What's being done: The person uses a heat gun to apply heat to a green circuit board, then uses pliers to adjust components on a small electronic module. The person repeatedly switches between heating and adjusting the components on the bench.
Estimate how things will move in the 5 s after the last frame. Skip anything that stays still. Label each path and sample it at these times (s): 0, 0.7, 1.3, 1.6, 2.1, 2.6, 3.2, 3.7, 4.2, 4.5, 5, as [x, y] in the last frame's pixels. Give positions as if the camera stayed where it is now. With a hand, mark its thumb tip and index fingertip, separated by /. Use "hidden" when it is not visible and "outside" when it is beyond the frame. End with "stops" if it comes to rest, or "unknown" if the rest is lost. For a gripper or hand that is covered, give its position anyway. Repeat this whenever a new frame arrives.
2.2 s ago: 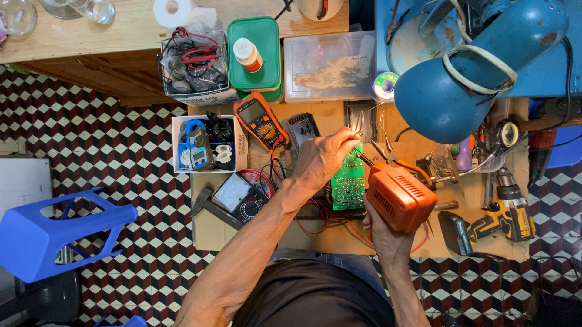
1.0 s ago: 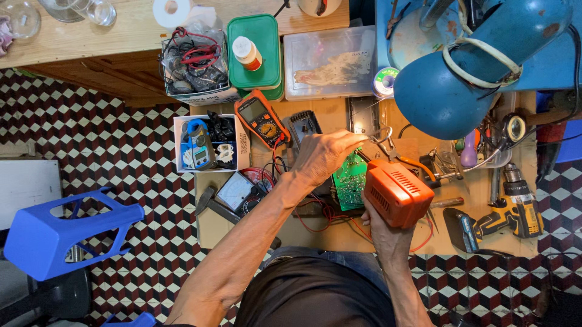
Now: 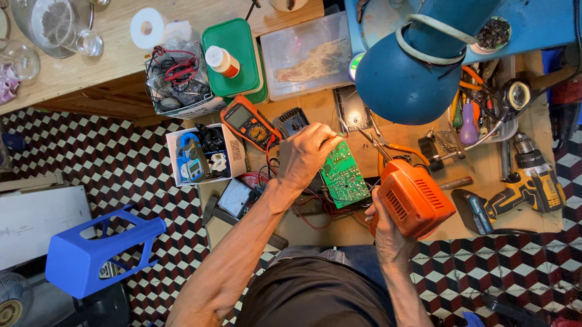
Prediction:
orange soldering gun: [414, 197] [444, 213] [464, 224] [468, 224] [491, 190] [467, 222] [445, 206] [496, 180] [495, 171] stops
green circuit board with components: [344, 176] [345, 176] [345, 177] [344, 176] [342, 172] [342, 172] [342, 172] [342, 172] [338, 160] [357, 165] [385, 164]
short white wire: [343, 122] [333, 118] [333, 119] [331, 118] [276, 127] [289, 107] [252, 118] [279, 174] [269, 170] [269, 170] hidden
left hand: [341, 139]/[327, 141] [336, 146]/[340, 136] [340, 145]/[337, 138] [339, 141]/[339, 133] [289, 155]/[293, 150] [310, 129]/[321, 127] [287, 139]/[290, 135] [297, 190]/[294, 197] [316, 153]/[325, 152] [341, 172]/[346, 164] [369, 148]/[368, 136]
right hand: [374, 193]/[378, 190] [405, 205]/[435, 193] [427, 212]/[450, 205] [430, 212]/[456, 207] [486, 201]/[510, 204] [428, 220]/[445, 202] [424, 203]/[444, 192] [482, 195]/[527, 190] [324, 177]/[357, 145] [353, 182]/[372, 152] [400, 187]/[385, 160]

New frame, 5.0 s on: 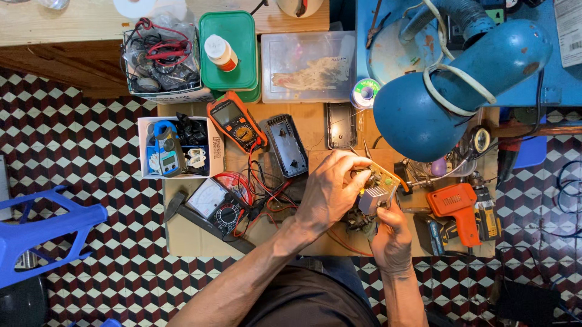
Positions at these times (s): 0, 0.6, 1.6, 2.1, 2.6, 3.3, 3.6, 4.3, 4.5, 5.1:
green circuit board with components: [376, 188] [380, 196] [374, 192] [369, 193] [327, 185] [316, 177] [325, 187] [321, 186] [323, 188] [367, 207]
orange-handled needle-nose pliers: [372, 161] [372, 161] [372, 161] [372, 161] [372, 161] [372, 161] [369, 163] [371, 161] [386, 160] [457, 278]
left hand: [366, 172]/[366, 160] [373, 181]/[369, 172] [364, 180]/[367, 169] [360, 176]/[360, 170] [336, 209]/[331, 176] [331, 197]/[320, 163] [342, 213]/[327, 173] [337, 209]/[322, 174] [339, 213]/[324, 176] [368, 230]/[359, 183]
right hand: [385, 211]/[371, 183] [388, 219]/[373, 194] [382, 213]/[367, 191] [376, 213]/[363, 193] [333, 218]/[344, 179] [393, 226]/[397, 222] [364, 167]/[374, 158] [385, 169]/[390, 163] [397, 173]/[404, 165] [471, 274]/[455, 246]

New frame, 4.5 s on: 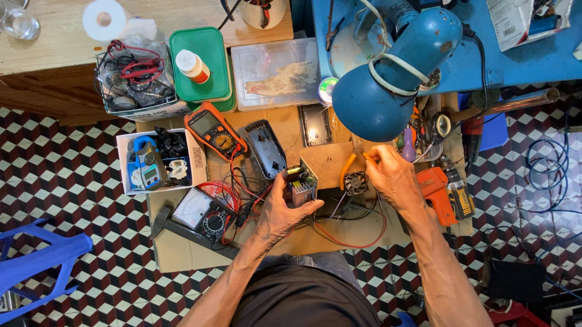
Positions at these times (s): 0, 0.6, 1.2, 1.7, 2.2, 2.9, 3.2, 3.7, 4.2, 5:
green circuit board with components: [302, 183] [343, 194] [350, 204] [349, 202] [348, 201] [350, 203] stops
orange-handled needle-nose pliers: [358, 151] [430, 248] [380, 229] [377, 227] [377, 226] [379, 228] [378, 229] [375, 230] [373, 228] [369, 231]
left hand: [319, 204]/[302, 172] [347, 217]/[333, 173] [342, 226]/[343, 181] [340, 223]/[340, 178] [336, 220]/[341, 178] [335, 224]/[343, 181] stops
right hand: [369, 162]/[375, 153] [442, 243]/[426, 220] [382, 235]/[369, 236] [380, 235]/[369, 242] [381, 234]/[372, 237] [381, 238]/[374, 238] [375, 239]/[371, 240] [373, 238]/[367, 240] [370, 237]/[364, 234] [364, 239]/[357, 237]

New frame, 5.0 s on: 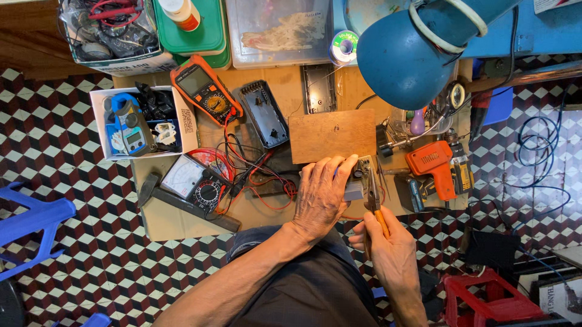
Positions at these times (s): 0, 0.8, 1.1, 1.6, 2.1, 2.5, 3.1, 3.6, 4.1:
orange soldering gun: [430, 159] [430, 159] [430, 159] [430, 159] [433, 159] [432, 159] [500, 185] [459, 152] [457, 155]
green circuit board with components: [359, 179] [327, 162] [326, 158] [345, 149] [353, 149] [353, 141] [361, 136] stops
orange-handled needle-nose pliers: [376, 206] [375, 172] [373, 175] [379, 175] [371, 180] stops
left hand: [342, 198]/[352, 156] [339, 187]/[323, 144] [341, 183]/[320, 137] [356, 176]/[337, 123] [355, 169]/[340, 124] [359, 164]/[341, 127] [363, 163]/[357, 117] [359, 153]/[356, 111] [358, 157]/[356, 115]
right hand: [369, 214]/[361, 211] [370, 172]/[366, 177] [365, 175]/[365, 178] [370, 172]/[375, 173] [425, 174]/[459, 145] [426, 171]/[460, 154] [453, 197]/[446, 175] [416, 172]/[416, 160] [415, 174]/[416, 162]

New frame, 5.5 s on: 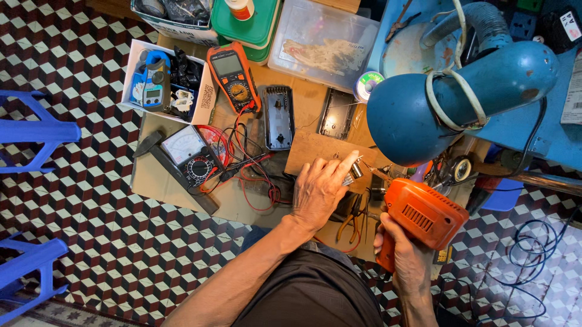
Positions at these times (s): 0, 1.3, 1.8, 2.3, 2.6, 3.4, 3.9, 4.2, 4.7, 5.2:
orange soldering gun: [423, 213] [464, 265] [424, 227] [419, 230] stops
green circuit board with components: [353, 172] [346, 169] [307, 162] [312, 177] [320, 167] [356, 183] [359, 188] [359, 189] [357, 191] [351, 185]
orange-handled needle-nose pliers: [354, 216] [354, 216] [354, 216] [355, 213] [369, 237] [377, 218] [370, 217] [373, 219] [373, 220] [367, 218]
left hand: [345, 190]/[355, 150] [343, 192]/[346, 144] [311, 184]/[294, 132] [311, 202]/[308, 161] [314, 193]/[318, 155] [348, 205]/[354, 160] [345, 207]/[360, 164] [344, 206]/[361, 167] [340, 196]/[360, 169] [340, 201]/[347, 158]
right hand: [386, 218]/[389, 211] [441, 252]/[455, 255] [419, 237]/[451, 238] [344, 211]/[358, 209] [374, 238]/[367, 228] [377, 228]/[366, 225] [368, 224]/[360, 221] [370, 227]/[362, 221] [376, 228]/[362, 223] [367, 229]/[359, 225]

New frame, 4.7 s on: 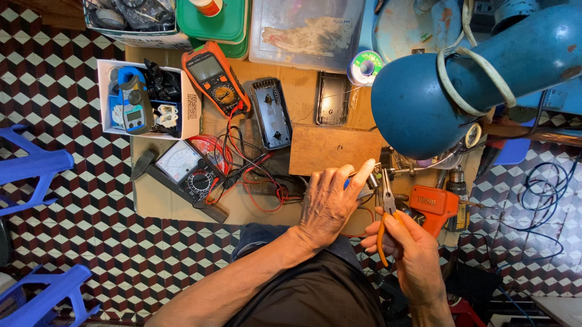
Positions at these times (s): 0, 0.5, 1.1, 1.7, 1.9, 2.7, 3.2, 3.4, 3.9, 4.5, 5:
orange soldering gun: [434, 203] [434, 203] [434, 203] [434, 203] [434, 203] [434, 203] [433, 203] [436, 202] [483, 222] [503, 151] [495, 145]
green circuit board with components: [369, 183] [362, 179] [359, 180] [359, 178] [359, 178] [355, 169] [350, 162] [349, 159] [349, 160] [347, 159] [343, 165]
orange-handled needle-nose pliers: [389, 207] [383, 207] [379, 206] [382, 205] [382, 205] [377, 209] [365, 200] stops
left hand: [352, 190]/[369, 161] [353, 196]/[354, 153] [352, 199]/[352, 151] [347, 197]/[355, 155] [348, 198]/[358, 156] [347, 193]/[356, 146] [351, 187]/[348, 139] [351, 181]/[339, 137] [349, 178]/[339, 139] [347, 179]/[336, 141] [345, 181]/[334, 140]
right hand: [393, 216]/[378, 211] [385, 218]/[375, 214] [381, 219]/[376, 204] [383, 219]/[377, 207] [383, 218]/[379, 205] [374, 211]/[368, 211] [417, 215]/[459, 214] [426, 210]/[460, 207] [474, 238]/[476, 221] [468, 161]/[459, 155] [461, 140]/[464, 139]

